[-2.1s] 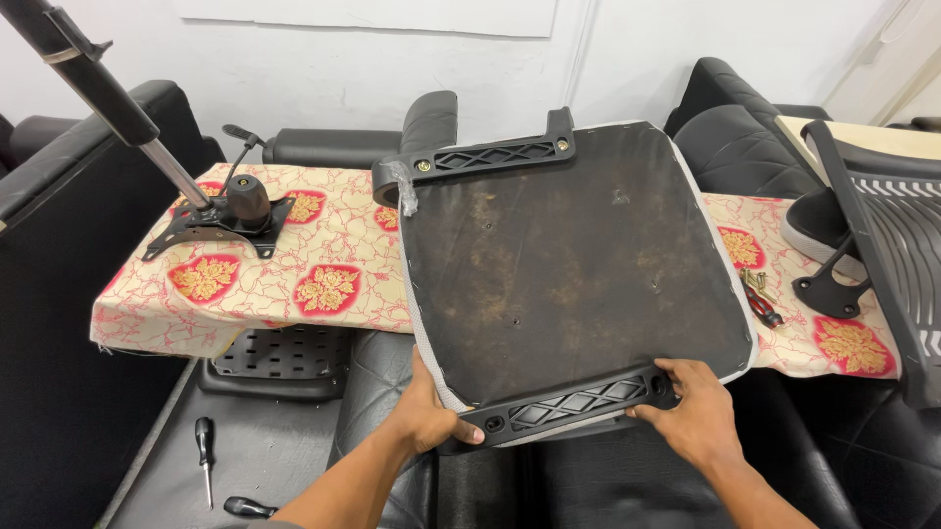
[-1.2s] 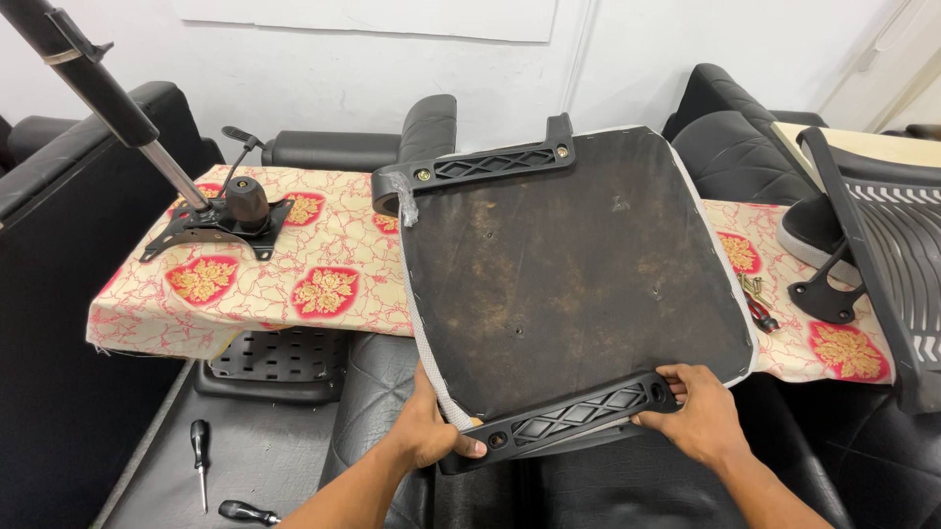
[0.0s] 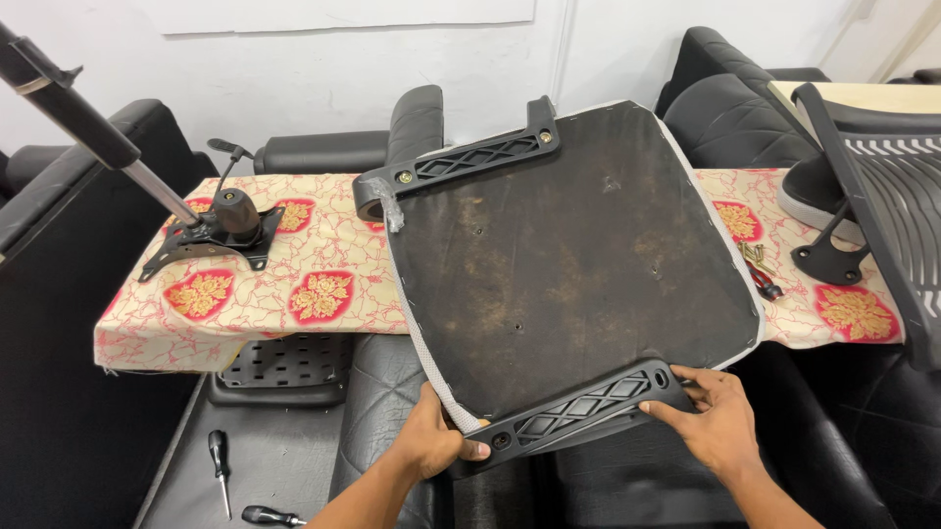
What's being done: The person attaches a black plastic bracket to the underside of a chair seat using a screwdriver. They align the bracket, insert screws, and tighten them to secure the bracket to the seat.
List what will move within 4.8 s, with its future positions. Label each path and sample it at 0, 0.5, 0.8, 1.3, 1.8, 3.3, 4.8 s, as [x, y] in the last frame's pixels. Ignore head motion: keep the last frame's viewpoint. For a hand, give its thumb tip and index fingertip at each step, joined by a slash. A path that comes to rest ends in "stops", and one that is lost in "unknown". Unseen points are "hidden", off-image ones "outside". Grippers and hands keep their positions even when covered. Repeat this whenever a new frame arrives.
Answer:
left hand: [484, 449]/[446, 386] [491, 451]/[450, 395] [499, 453]/[447, 397] [492, 447]/[454, 394] [487, 453]/[451, 397] [492, 459]/[468, 406] [491, 477]/[455, 419]
right hand: [645, 407]/[676, 373] [651, 409]/[679, 373] [656, 405]/[687, 373] [648, 399]/[684, 369] [644, 403]/[682, 385] [640, 397]/[699, 377] [644, 392]/[692, 379]

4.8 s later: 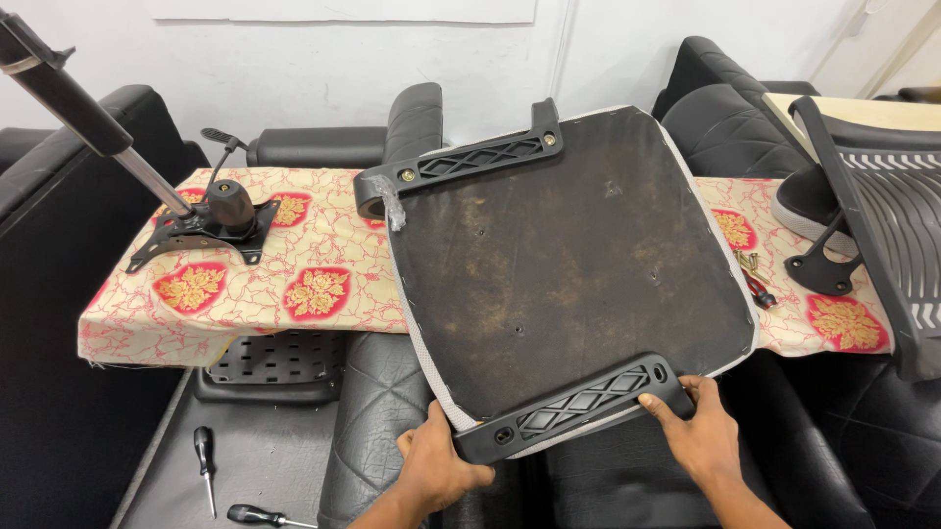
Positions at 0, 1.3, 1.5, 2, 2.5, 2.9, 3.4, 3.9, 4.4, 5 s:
left hand: [488, 477]/[452, 418] [498, 451]/[467, 424] [493, 450]/[464, 422] [496, 451]/[462, 421] [496, 455]/[463, 423] [483, 485]/[457, 424] [478, 485]/[453, 429] [485, 482]/[456, 422] stops

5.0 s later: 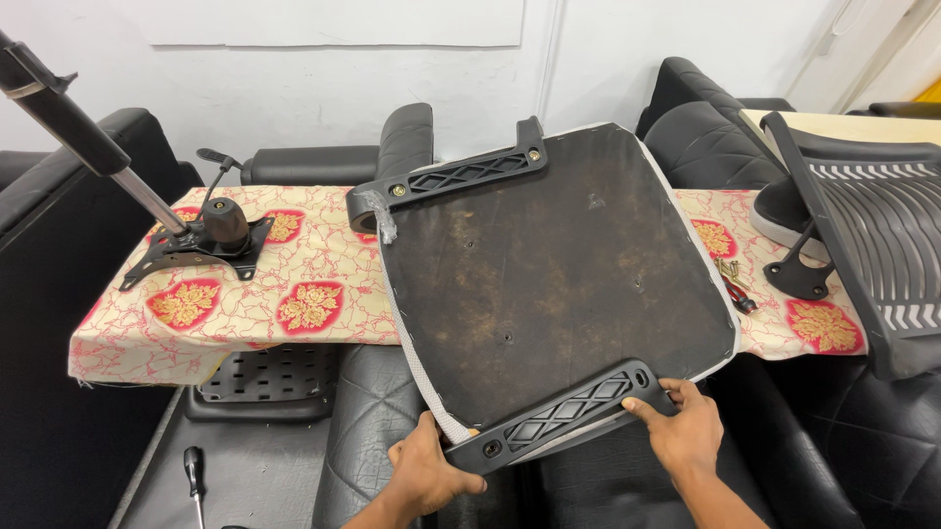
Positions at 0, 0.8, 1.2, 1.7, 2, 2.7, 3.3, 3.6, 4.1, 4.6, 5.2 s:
dark chair seat with grey edge: [554, 276] [555, 274] [555, 273] [556, 274] [555, 270] [557, 266] [563, 265] [566, 262] [567, 262] [560, 262] [551, 271]
black plastic lattice armrest bracket: [565, 413] [563, 416] [572, 409] [583, 408] [585, 404] [581, 400] [581, 396] [580, 396] [580, 400] [581, 397] [586, 404]
brass screw: hidden hidden hidden hidden hidden hidden hidden hidden hidden [729, 246] [694, 337]
left hand: [481, 489]/[451, 432] [486, 480]/[465, 373] [516, 454]/[552, 391] [543, 448]/[582, 403] [572, 436]/[578, 404] [561, 417]/[567, 406] [562, 412]/[575, 407] [556, 413]/[573, 404] [561, 419]/[575, 408] [567, 434]/[574, 406] [570, 440]/[577, 411]
right hand: [624, 404]/[664, 388] [621, 405]/[663, 389] [622, 403]/[663, 387] [621, 407]/[663, 388] [653, 382]/[674, 376] [726, 279]/[727, 281] [692, 262]/[699, 257] [681, 257]/[682, 251] [689, 250]/[680, 253] [726, 250]/[728, 242] [698, 342]/[693, 334]

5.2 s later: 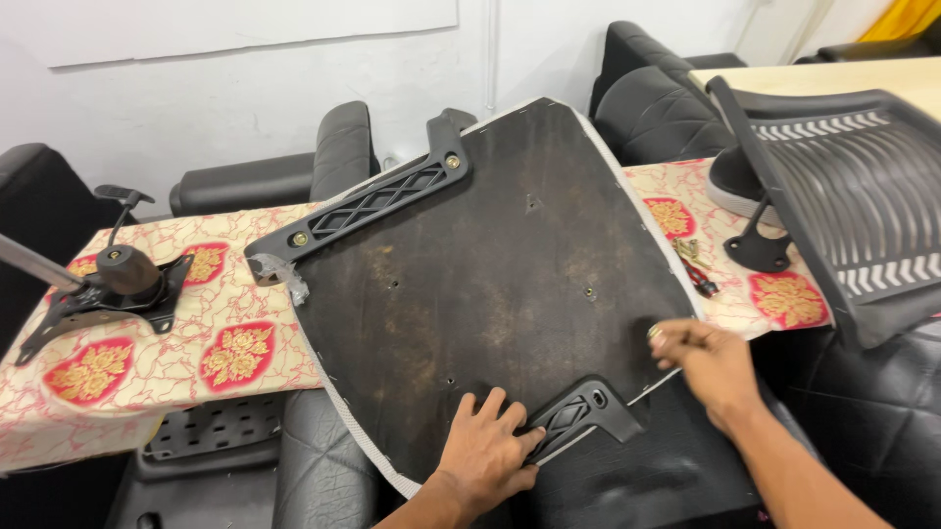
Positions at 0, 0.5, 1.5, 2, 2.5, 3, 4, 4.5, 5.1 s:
brass screw: [656, 338] [611, 398] [606, 404] [601, 401] stops
left hand: [533, 476]/[539, 439] [533, 477]/[537, 439] [535, 472]/[539, 436] [533, 474]/[538, 442] [531, 476]/[532, 449] [534, 479]/[530, 455] [532, 479]/[532, 420] stops
right hand: [660, 343]/[655, 334] [618, 408]/[612, 402] [615, 411]/[608, 406] [611, 406]/[608, 399] [604, 406]/[605, 407] [607, 409]/[603, 406] [603, 406]/[606, 402] [602, 403]/[608, 406] [600, 408]/[608, 411]

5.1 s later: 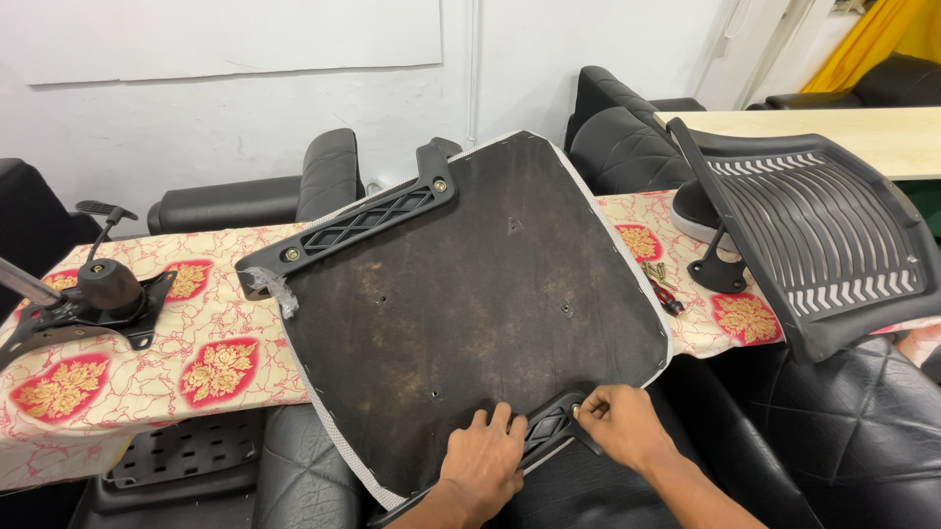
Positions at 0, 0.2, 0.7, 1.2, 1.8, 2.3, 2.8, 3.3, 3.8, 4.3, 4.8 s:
dark chair seat with grey edge: [475, 309] [477, 307] [473, 307] [480, 296] [484, 297] [472, 301] [464, 305] [457, 308] [449, 310] [457, 315] [448, 317]
black plastic lattice armrest bracket: [531, 438] [532, 437] [532, 441] [527, 435] [542, 427] [476, 464] [467, 463] [556, 411] [553, 410] [472, 467] [469, 474]
black-handled screwdriver: hidden hidden hidden hidden [660, 307] [671, 297] [689, 302] [673, 337] [641, 394] [643, 419] [645, 434]
left hand: [517, 482]/[515, 431] [519, 480]/[515, 429] [510, 482]/[524, 415] [508, 473]/[529, 399] [520, 469]/[580, 407] [519, 469]/[574, 420] [519, 469]/[570, 417] [518, 472]/[569, 419] [503, 468]/[566, 417] [518, 488]/[560, 418] [508, 470]/[546, 399]
right hand: [579, 415]/[586, 419] [587, 398]/[597, 406] [675, 315]/[679, 304] [654, 315]/[653, 307] [652, 324]/[647, 308] [675, 313]/[681, 293] [700, 317]/[725, 318] [695, 360]/[695, 348] [660, 424]/[660, 406] [670, 442]/[668, 418] [672, 457]/[666, 436]

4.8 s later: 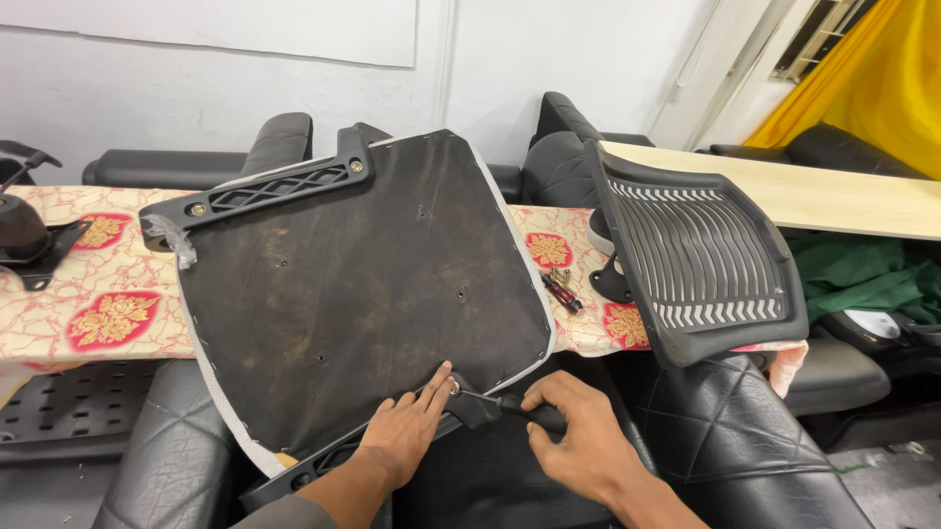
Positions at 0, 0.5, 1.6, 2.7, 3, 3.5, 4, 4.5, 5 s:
black plastic lattice armrest bracket: [360, 439] [360, 437] [431, 417] [435, 417] stops
black-handled screwdriver: [512, 404] [496, 407] [478, 395] [478, 415] [485, 416] [481, 411] [480, 411] [476, 407] [476, 403]
left hand: [399, 439]/[447, 379] [395, 437]/[453, 387] [387, 439]/[451, 389] [390, 438]/[457, 402] stops
right hand: [531, 426]/[529, 407] [525, 440]/[511, 430] [478, 397]/[502, 392] [476, 453]/[491, 418] [484, 437]/[509, 424] [487, 422]/[516, 421] [480, 424]/[500, 400] [477, 423]/[495, 402] [480, 406]/[505, 404]

